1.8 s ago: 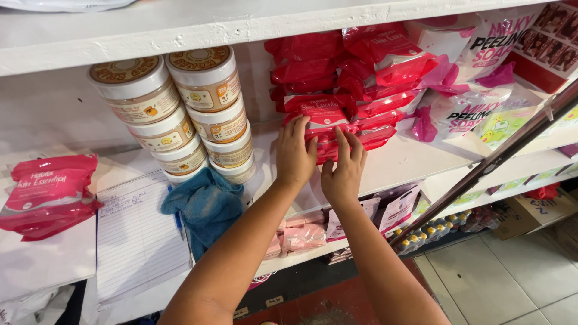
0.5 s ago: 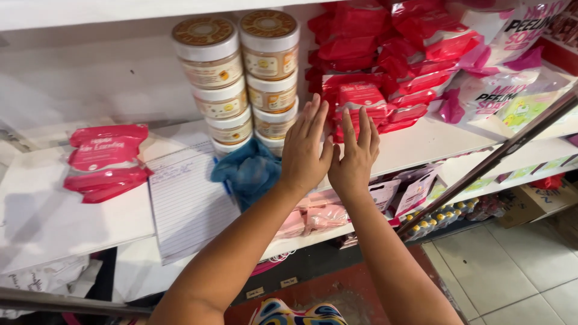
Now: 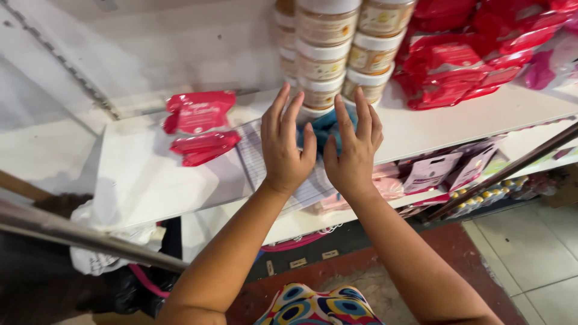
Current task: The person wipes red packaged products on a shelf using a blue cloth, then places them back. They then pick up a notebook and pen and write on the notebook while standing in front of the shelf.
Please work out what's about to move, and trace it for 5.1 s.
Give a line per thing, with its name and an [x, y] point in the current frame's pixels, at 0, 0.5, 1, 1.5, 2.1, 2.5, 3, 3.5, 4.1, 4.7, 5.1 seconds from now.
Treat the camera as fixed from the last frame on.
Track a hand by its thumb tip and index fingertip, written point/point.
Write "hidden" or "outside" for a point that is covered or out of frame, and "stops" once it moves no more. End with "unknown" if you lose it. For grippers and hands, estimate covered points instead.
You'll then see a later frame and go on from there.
red soap packet: [201, 113] [201, 113] [194, 123] [201, 128] [283, 124] [292, 134] [305, 136] [327, 153] [352, 127] [321, 157] [293, 166]
blue cloth: [325, 128] [325, 128] [325, 128] [325, 128] [325, 128] [338, 148] [384, 124] [340, 132] [364, 177] [331, 127] [283, 124]
left hand: [308, 127]/[301, 94] [195, 149]/[169, 118] [182, 158]/[147, 131] [188, 163]/[166, 143] [244, 139]/[252, 126] [282, 132]/[284, 128] [287, 124]/[293, 125] [322, 128]/[327, 124] [336, 110]/[317, 107] [293, 117]/[331, 115] [278, 122]/[312, 115]
right hand: [334, 139]/[338, 98] [216, 158]/[205, 117] [193, 161]/[184, 125] [204, 157]/[199, 125] [298, 154]/[298, 133] [333, 145]/[337, 117] [403, 114]/[400, 121] [340, 116]/[344, 106] [386, 130]/[367, 119] [339, 103]/[344, 94] [290, 134]/[303, 109]

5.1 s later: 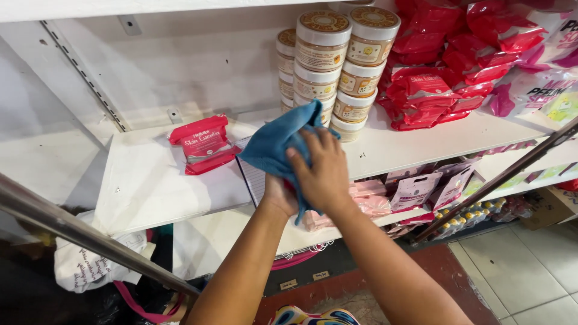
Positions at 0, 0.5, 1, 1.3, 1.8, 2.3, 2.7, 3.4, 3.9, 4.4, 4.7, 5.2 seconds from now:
red soap packet: [289, 185] [263, 154] [243, 148] [228, 141] [275, 137] [371, 121] [422, 102] [428, 79] [435, 81] [432, 77] [434, 82] [434, 82]
blue cloth: [282, 144] [300, 151] [273, 141] [283, 141] [289, 168] stops
left hand: [278, 143]/[308, 137] [234, 138]/[271, 127] [213, 139]/[248, 125] [175, 134]/[219, 117] [249, 136]/[269, 123] [389, 159]/[365, 115] [443, 132]/[445, 106] [447, 97]/[449, 74] [450, 96]/[450, 74] [449, 96]/[447, 70] [451, 107]/[440, 70] [413, 116]/[410, 72]
right hand: [290, 153]/[302, 131] [310, 145]/[326, 131] [273, 171]/[275, 145] [276, 167]/[280, 141] [276, 171]/[289, 126] [407, 140]/[405, 125] [472, 114]/[465, 106] [468, 91]/[467, 83] [475, 98]/[501, 87] [458, 112]/[473, 81] [456, 115]/[476, 82] [421, 125]/[442, 89]

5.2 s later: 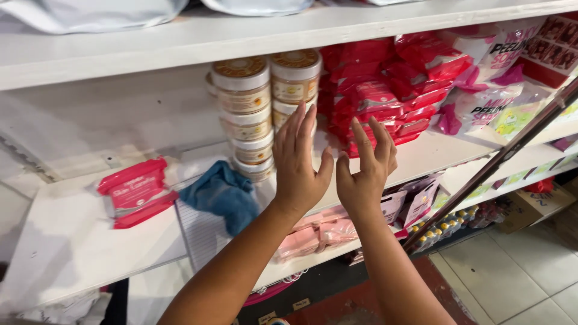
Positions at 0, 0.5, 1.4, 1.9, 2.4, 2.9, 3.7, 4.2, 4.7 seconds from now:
red soap packet: [137, 192] [137, 192] [142, 194] [139, 182] [192, 174] [195, 179] [281, 197] [293, 184] [263, 159]
blue cloth: [223, 194] [223, 194] [223, 194] [223, 194] [223, 194] [249, 192] [302, 200] [326, 236] [266, 210]
left hand: [328, 150]/[312, 108] [173, 197]/[141, 164] [140, 231]/[99, 205] [116, 228]/[99, 201] [157, 207]/[162, 190] [157, 188]/[169, 168] [261, 184]/[275, 188] [253, 173]/[258, 172] [255, 185]/[288, 187]
right hand: [342, 157]/[354, 121] [191, 210]/[180, 175] [147, 226]/[140, 196] [132, 218]/[116, 200] [202, 208]/[193, 181] [246, 186]/[250, 171] [302, 165]/[314, 166] [322, 176]/[313, 176] [259, 205]/[278, 180]

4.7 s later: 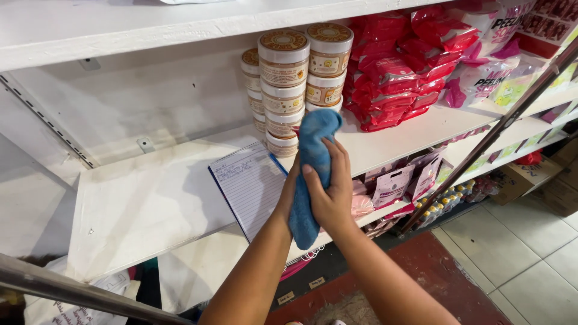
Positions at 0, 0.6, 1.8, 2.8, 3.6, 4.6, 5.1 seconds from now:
red soap packet: [296, 132] hidden [259, 176] [256, 175] [371, 126] [402, 62] [400, 64]
blue cloth: [312, 172] [306, 185] [287, 163] [267, 193] stops
left hand: [302, 149]/[327, 153] [305, 160]/[325, 166] [240, 160]/[262, 150] [226, 157]/[242, 146] [390, 153]/[371, 123] [422, 81]/[403, 59] [419, 76]/[399, 61]
right hand: [315, 161]/[329, 139] [306, 152]/[320, 133] [293, 163]/[302, 148] [246, 175]/[254, 155] [403, 120]/[386, 124] [434, 81]/[433, 69] [428, 78]/[429, 76]

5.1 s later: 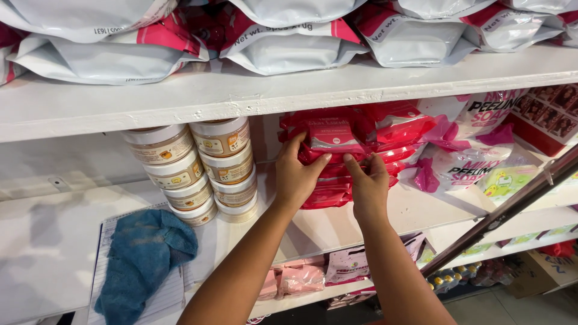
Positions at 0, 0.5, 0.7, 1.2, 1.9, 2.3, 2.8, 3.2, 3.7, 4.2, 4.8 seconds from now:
blue cloth: [144, 257] [144, 257] [144, 257] [144, 257] [153, 239] [160, 247] [77, 236] [72, 242] stops
blue pen: hidden hidden hidden hidden hidden hidden [124, 254] [154, 243] [176, 238] [158, 262] [172, 265]
left hand: [328, 156]/[309, 134] [325, 153]/[301, 134] [325, 158]/[299, 134] [288, 195]/[261, 154] [136, 266]/[119, 229] [122, 266]/[113, 257] [68, 260]/[64, 245] [108, 272]/[112, 260] [123, 273]/[112, 250] [110, 268]/[99, 256] [104, 266]/[92, 252]
right hand: [349, 156]/[353, 154] [337, 173]/[354, 145] [338, 179]/[354, 146] [294, 208]/[307, 174] [132, 282]/[131, 249] [157, 267]/[160, 248] [143, 253]/[150, 244] [154, 258]/[166, 251] [161, 256]/[189, 255] [141, 270]/[183, 262] [151, 280]/[187, 271]

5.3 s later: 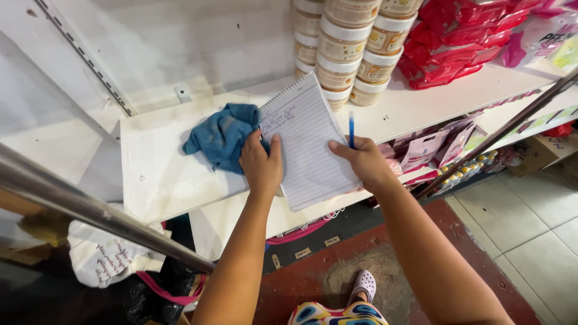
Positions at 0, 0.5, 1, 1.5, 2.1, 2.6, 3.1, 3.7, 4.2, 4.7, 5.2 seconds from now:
lined spiral notebook: [307, 144] [372, 142] [443, 132] [446, 127] [440, 124] [435, 123] [431, 123] stops
blue pen: [351, 132] [433, 135] [486, 101] [464, 101] [473, 92] [512, 87] [497, 74] [505, 77] [527, 56] [534, 41] [554, 23]
left hand: [278, 139]/[263, 133] [341, 119]/[337, 120] [411, 108]/[400, 108] [425, 107]/[407, 90] [417, 99]/[407, 89] [417, 96]/[406, 91] [407, 95]/[402, 93] stops
right hand: [332, 145]/[328, 148] [410, 143]/[396, 146] [462, 114]/[458, 103] [459, 109]/[457, 94] [464, 102]/[470, 94] [505, 84]/[499, 81] [497, 75]/[497, 71] [502, 78]/[504, 72] [524, 63]/[527, 54] [530, 49]/[529, 36] [548, 35]/[550, 18]

